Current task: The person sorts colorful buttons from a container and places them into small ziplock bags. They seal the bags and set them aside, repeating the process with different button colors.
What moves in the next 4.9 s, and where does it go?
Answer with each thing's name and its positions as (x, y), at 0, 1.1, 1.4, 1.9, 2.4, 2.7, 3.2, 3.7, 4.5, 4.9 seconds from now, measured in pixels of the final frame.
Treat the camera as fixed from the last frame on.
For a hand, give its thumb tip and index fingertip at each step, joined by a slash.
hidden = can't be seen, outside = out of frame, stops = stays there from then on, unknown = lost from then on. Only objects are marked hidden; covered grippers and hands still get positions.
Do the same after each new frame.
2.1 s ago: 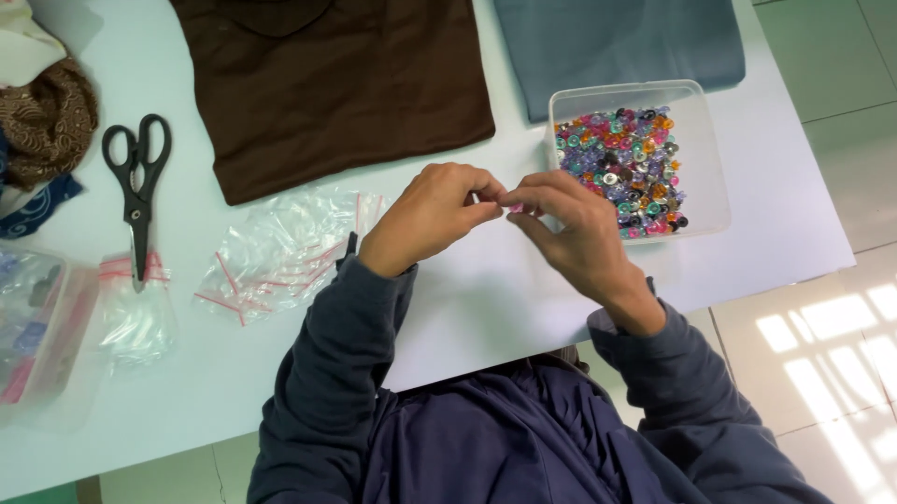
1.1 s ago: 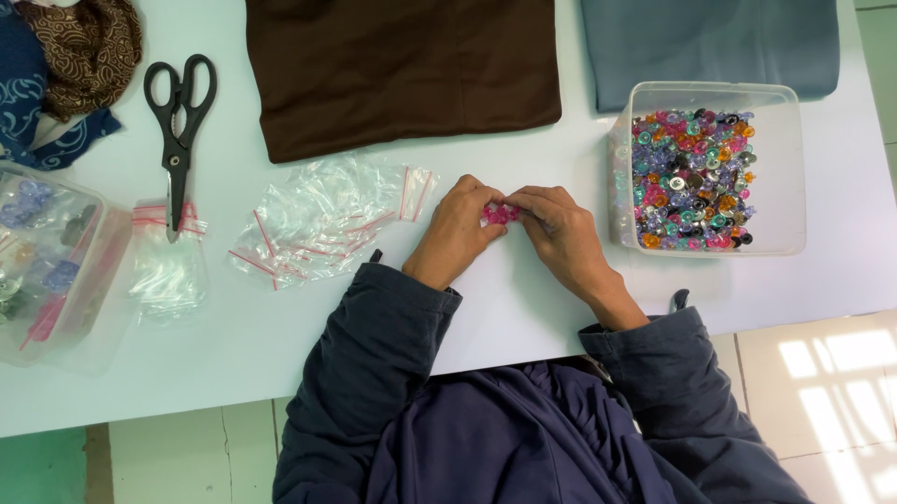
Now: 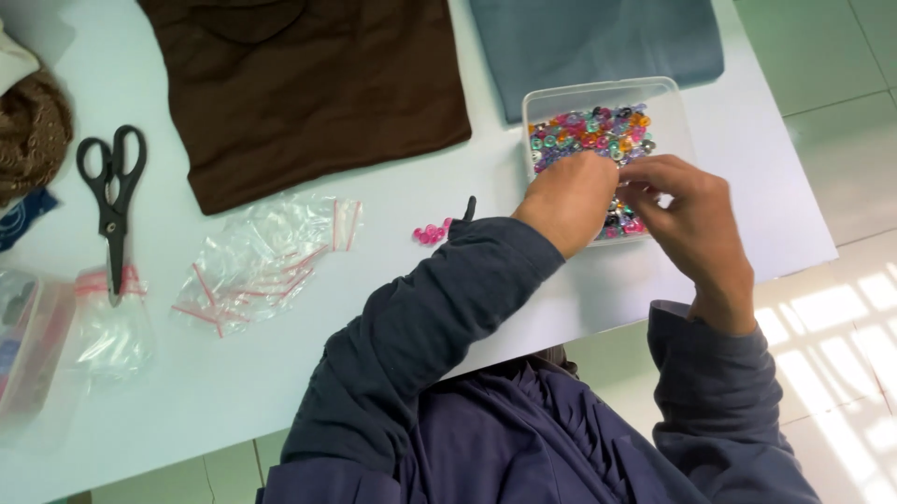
pink button: hidden (610, 155) (479, 210) (450, 234) hidden hidden hidden hidden hidden hidden
left hand: (584, 191)/(598, 197) (577, 151)/(593, 142) (391, 215)/(403, 189) (429, 254)/(422, 222) (426, 252)/(422, 226) (425, 251)/(420, 227) (429, 252)/(424, 227) (542, 207)/(548, 184) (553, 182)/(558, 181) (584, 182)/(575, 192)
right hand: (623, 194)/(617, 180) (623, 158)/(618, 156) (490, 209)/(484, 200) (454, 233)/(452, 227) (453, 238)/(450, 225) (444, 242)/(439, 225) (444, 242)/(438, 223) (607, 214)/(577, 204) (584, 200)/(580, 197) (588, 192)/(593, 180)

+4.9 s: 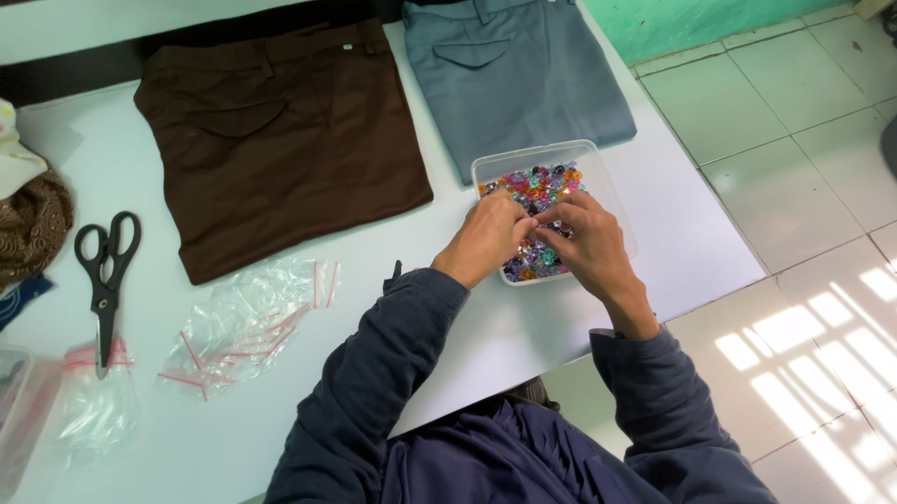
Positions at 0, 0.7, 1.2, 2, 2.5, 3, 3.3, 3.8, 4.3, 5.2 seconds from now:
small clear ziplock bag: hidden hidden (274, 323) (164, 388) (238, 346) (367, 314) (408, 310) (427, 341) (411, 365) (376, 294)
left hand: (529, 222)/(524, 232) (388, 296)/(391, 279) (253, 345)/(252, 324) (138, 409)/(127, 390) (232, 359)/(227, 354) (362, 322)/(356, 320) (401, 319)/(389, 320) (425, 355)/(412, 352) (432, 395)/(432, 356) (394, 310)/(387, 285)
right hand: (535, 232)/(538, 221) (434, 281)/(428, 272) (308, 311)/(296, 299) (176, 360)/(182, 353) (262, 335)/(239, 328) (380, 310)/(369, 306) (421, 314)/(415, 314) (438, 342)/(432, 347) (437, 373)/(437, 380) (425, 269)/(424, 259)

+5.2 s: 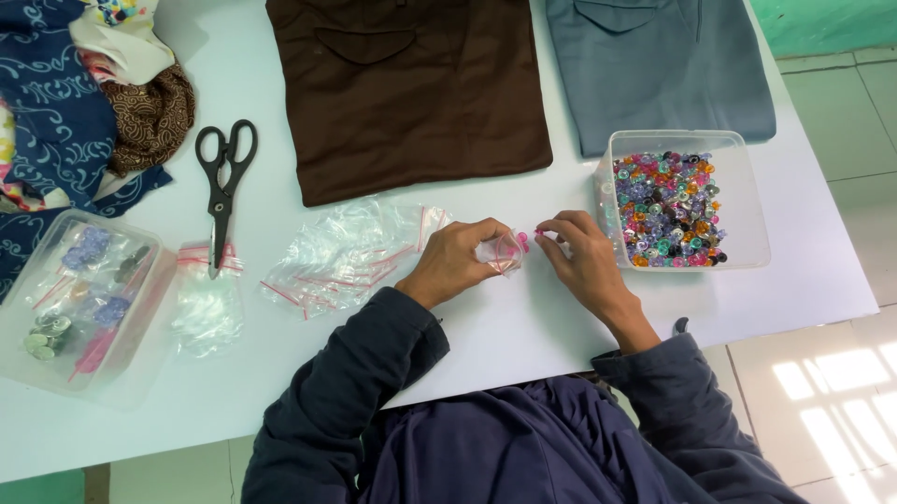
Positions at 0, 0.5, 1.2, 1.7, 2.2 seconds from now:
small clear ziplock bag: (499, 252) (494, 248) (481, 241) (488, 248) (475, 242)
left hand: (514, 271)/(513, 245) (518, 277)/(510, 232) (507, 261)/(500, 232) (512, 270)/(505, 240) (511, 260)/(496, 228)
right hand: (540, 237)/(541, 227) (508, 243)/(505, 240) (529, 231)/(525, 224) (506, 238)/(504, 222) (527, 257)/(524, 244)

